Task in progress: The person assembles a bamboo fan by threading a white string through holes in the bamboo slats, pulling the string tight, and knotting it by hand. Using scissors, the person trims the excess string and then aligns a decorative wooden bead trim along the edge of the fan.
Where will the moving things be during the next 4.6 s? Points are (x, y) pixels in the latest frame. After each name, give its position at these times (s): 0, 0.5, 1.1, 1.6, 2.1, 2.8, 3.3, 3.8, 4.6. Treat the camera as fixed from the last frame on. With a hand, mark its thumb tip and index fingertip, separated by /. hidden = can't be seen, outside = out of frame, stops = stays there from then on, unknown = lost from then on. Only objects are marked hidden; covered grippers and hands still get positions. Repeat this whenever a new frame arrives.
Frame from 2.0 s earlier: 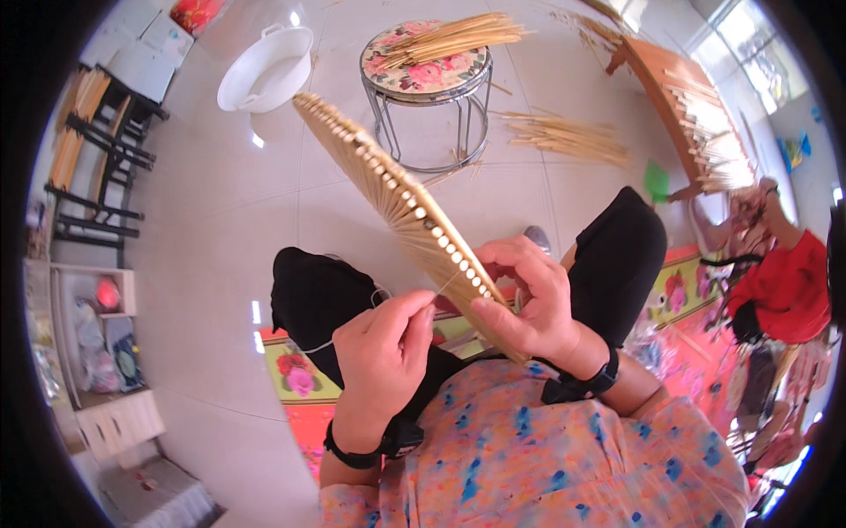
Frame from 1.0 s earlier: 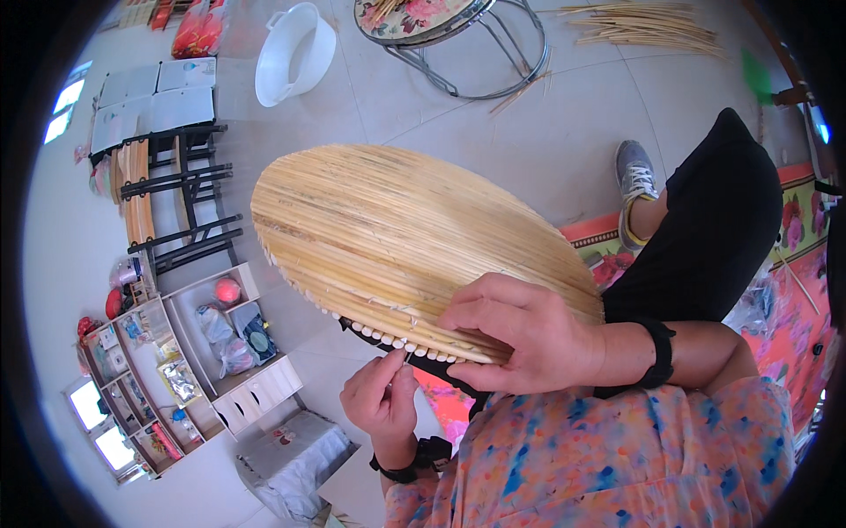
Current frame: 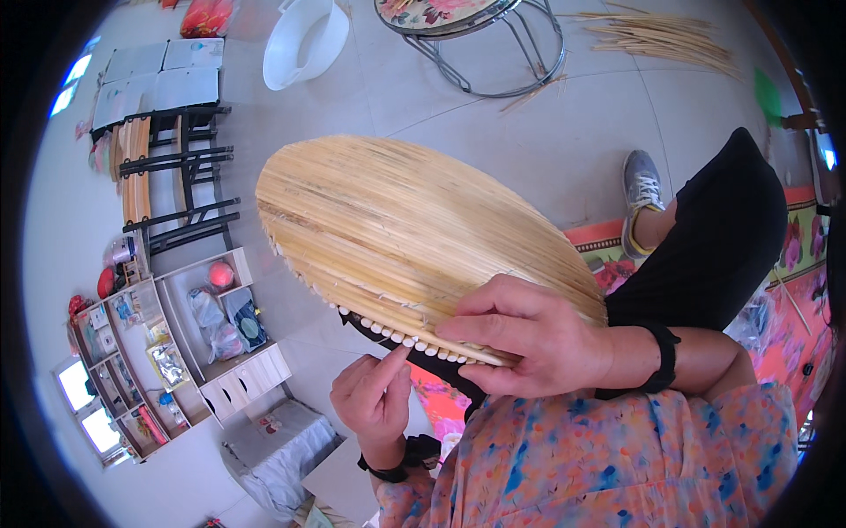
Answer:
white string with needle: (408, 347) (412, 342) (416, 340) (414, 337) (415, 342) (402, 346) (406, 344) (411, 343) (428, 348)
right hand: (468, 371)/(443, 331) (478, 365)/(446, 330) (475, 360)/(447, 330) (478, 359)/(449, 333) (478, 363)/(460, 334) (472, 370)/(475, 335) (476, 362)/(459, 326) (478, 362)/(455, 325) (475, 366)/(464, 336)

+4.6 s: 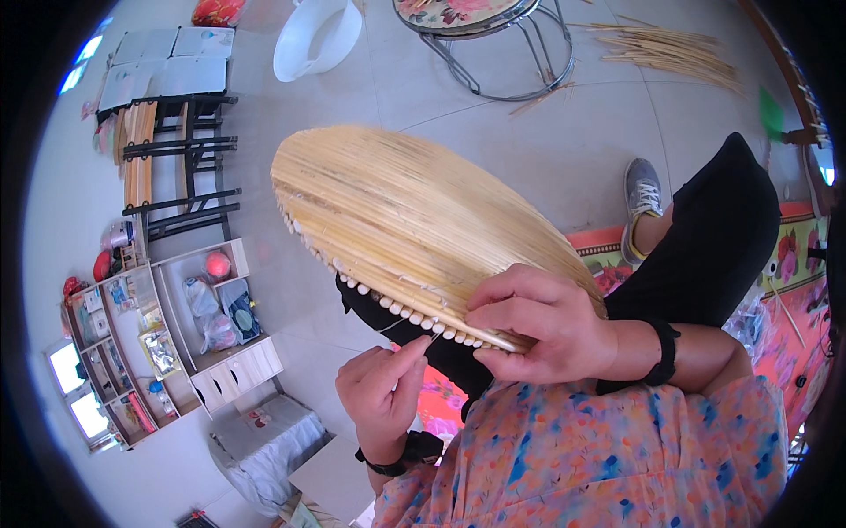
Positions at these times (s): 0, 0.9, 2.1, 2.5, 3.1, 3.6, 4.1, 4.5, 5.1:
round bamboo slat fan: (434, 238) (443, 241) (463, 240) (451, 243) (434, 247) (409, 236) (408, 212) (421, 212) (426, 207)
white string with needle: (434, 337) (424, 348) (406, 345) (410, 348) (424, 348) (440, 326) (463, 299) (473, 289) (456, 295)
left hand: (419, 355)/(422, 338) (411, 368)/(413, 348) (398, 364)/(398, 343) (400, 369)/(402, 349) (409, 372)/(411, 347) (422, 347)/(424, 327) (441, 322)/(445, 305) (452, 313)/(454, 295) (434, 318)/(437, 302)
right hand: (482, 354)/(473, 322) (482, 360)/(466, 330) (469, 359)/(481, 321) (476, 359)/(458, 329) (483, 359)/(465, 331) (494, 342)/(478, 311) (520, 305)/(506, 275) (530, 292)/(519, 269) (522, 281)/(518, 257)

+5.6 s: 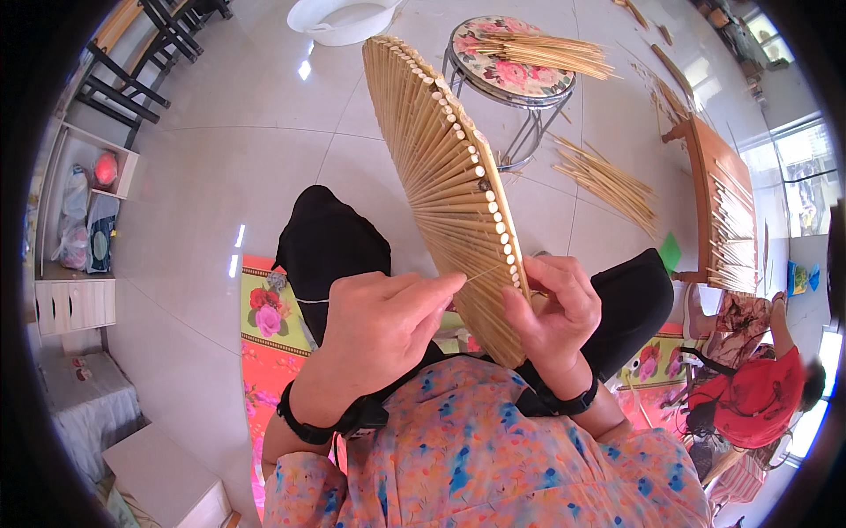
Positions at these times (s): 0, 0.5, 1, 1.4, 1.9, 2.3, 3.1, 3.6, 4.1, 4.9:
round bamboo slat fan: (446, 195) (441, 197) (454, 188) (463, 195) (468, 197) (463, 197) (457, 197) (456, 203) (457, 206) (459, 214)
white string with needle: (480, 275) (470, 281) (437, 286) (421, 292) (417, 295) (417, 298) (415, 300) (409, 302) (413, 304) (413, 309)
left hand: (441, 298)/(459, 278) (434, 307)/(456, 283) (418, 304)/(437, 286) (400, 309)/(420, 289) (397, 309)/(416, 291) (396, 311)/(413, 290) (392, 316)/(412, 293) (389, 319)/(406, 295) (394, 315)/(407, 295) (408, 303)/(403, 302)
right hand: (502, 285)/(523, 263) (490, 295)/(511, 273) (469, 306)/(496, 278) (466, 308)/(497, 280) (463, 312)/(491, 284) (461, 315)/(489, 286) (458, 316)/(485, 287) (453, 320)/(478, 292) stops

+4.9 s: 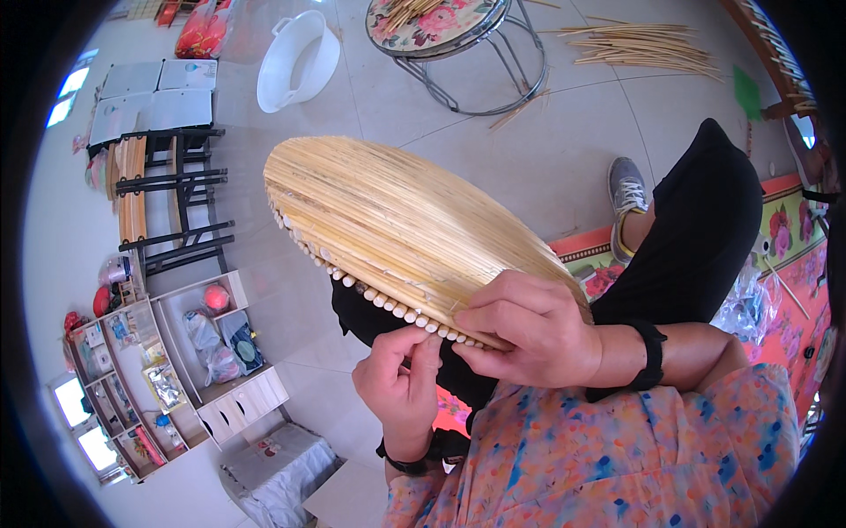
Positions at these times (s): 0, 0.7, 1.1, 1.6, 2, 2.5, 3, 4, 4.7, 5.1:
round bamboo slat fan: (422, 243) (420, 247) (426, 254) (422, 256) (413, 256) (382, 253) (381, 258) (532, 243) (570, 154) (592, 140)
white string with needle: (438, 338) (433, 335) (420, 351) (405, 371) (416, 337) (433, 318) (397, 350) hidden (415, 377) hidden
left hand: (432, 334)/(424, 336) (427, 340)/(422, 338) (415, 349)/(392, 343) (401, 366)/(372, 359) (408, 347)/(371, 335) (428, 319)/(404, 317) (344, 293)/(307, 261) (472, 305)/(434, 306) (560, 235)/(542, 233) (513, 180)/(471, 142)
right hand: (471, 343)/(465, 321) (468, 341)/(457, 317) (453, 365)/(460, 343) (446, 374)/(444, 346) (448, 349)/(438, 321) (464, 332)/(450, 313) (474, 315)/(462, 295) (581, 207)/(653, 143) (575, 132)/(627, 72) (639, 103)/(655, 51)

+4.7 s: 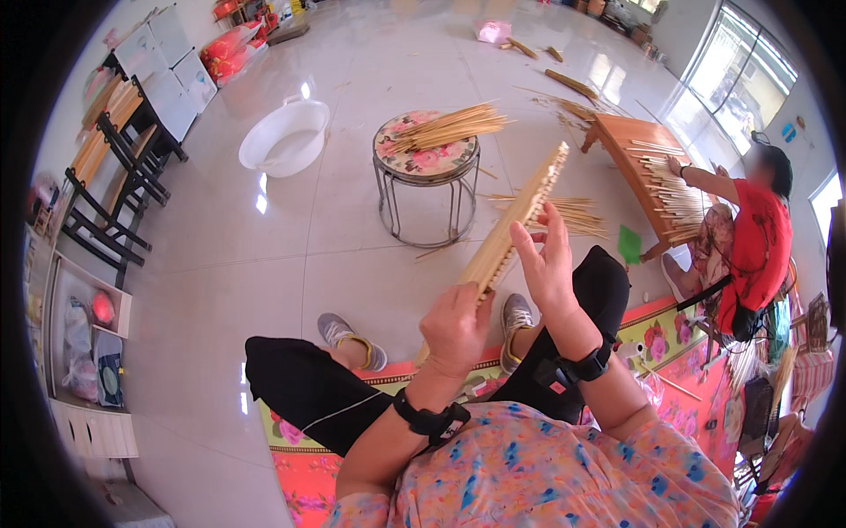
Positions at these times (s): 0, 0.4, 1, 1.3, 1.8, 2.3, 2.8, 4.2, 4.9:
round bamboo slat fan: (502, 244) (510, 250) (522, 224) (521, 224) (515, 229) (506, 223) (499, 227) (493, 240) (502, 250)
white string with needle: (346, 409) hidden hidden hidden hidden hidden (386, 380) (523, 246) (439, 269)
round floral stool with metal legs: (426, 158) (426, 158) (426, 158) (426, 154) (382, 167) (266, 227) (235, 254) (243, 255) (243, 255)
bundle of bamboo sticks: (446, 128) (446, 128) (446, 128) (444, 121) (397, 134) (268, 191) (219, 227) (230, 221) (230, 221)
left hand: (488, 296)/(477, 291) (461, 259)/(441, 232) (401, 194)/(409, 200) (415, 174)/(421, 173) (372, 200)/(370, 196) (257, 260)/(258, 257) (236, 281)/(249, 279) (523, 246)/(523, 242) (289, 252)/(296, 241)
right hand: (509, 229)/(541, 207) (544, 226)/(559, 200) (563, 236)/(572, 202) (579, 241)/(586, 209) (581, 233)/(590, 207) (560, 229)/(572, 198) (545, 240)/(557, 201) (528, 227)/(533, 200) (538, 236)/(544, 211)

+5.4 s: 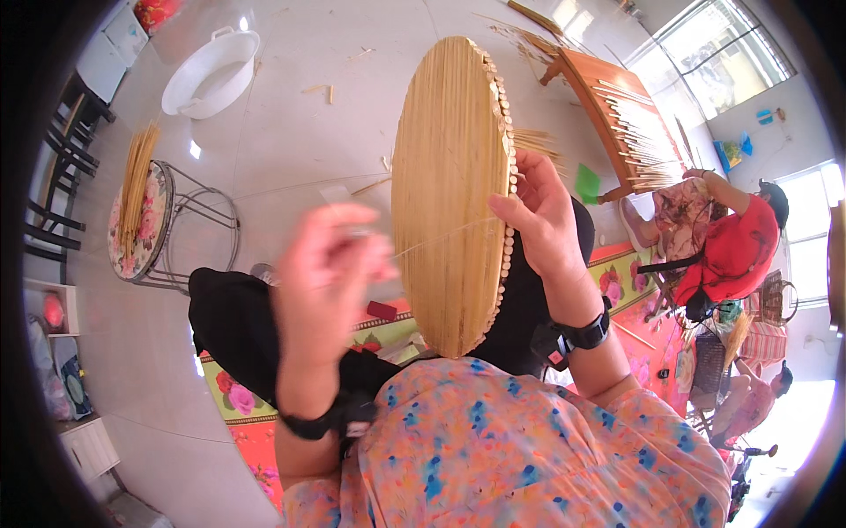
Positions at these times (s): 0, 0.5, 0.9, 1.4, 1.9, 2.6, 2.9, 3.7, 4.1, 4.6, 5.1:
round bamboo slat fan: (453, 195) (463, 197) (473, 197) (479, 197) (476, 198) (445, 190) (432, 187) (342, 219) (300, 222) (309, 210) (326, 215)
white string with needle: (430, 240) (506, 216) (533, 256) (543, 246) (537, 247) (483, 221) (440, 198) (321, 253) (268, 334) (309, 261) (305, 240)
left hand: (353, 242)/(344, 218) (492, 225)/(491, 222) (527, 260)/(516, 260) (533, 271)/(521, 272) (524, 267)/(516, 267) (469, 225)/(467, 223) (405, 227)/(410, 228) (278, 301)/(275, 301) (275, 385)/(267, 392) (283, 286)/(280, 289) (239, 270)/(245, 257)
right hand: (489, 198)/(504, 158) (518, 195)/(525, 156) (548, 198)/(547, 164) (532, 268)/(555, 185) (532, 264)/(557, 183) (482, 254)/(499, 208) (463, 204)/(475, 181) (376, 240)/(374, 209) (331, 300)/(333, 264) (366, 268)/(361, 228) (388, 233)/(387, 190)

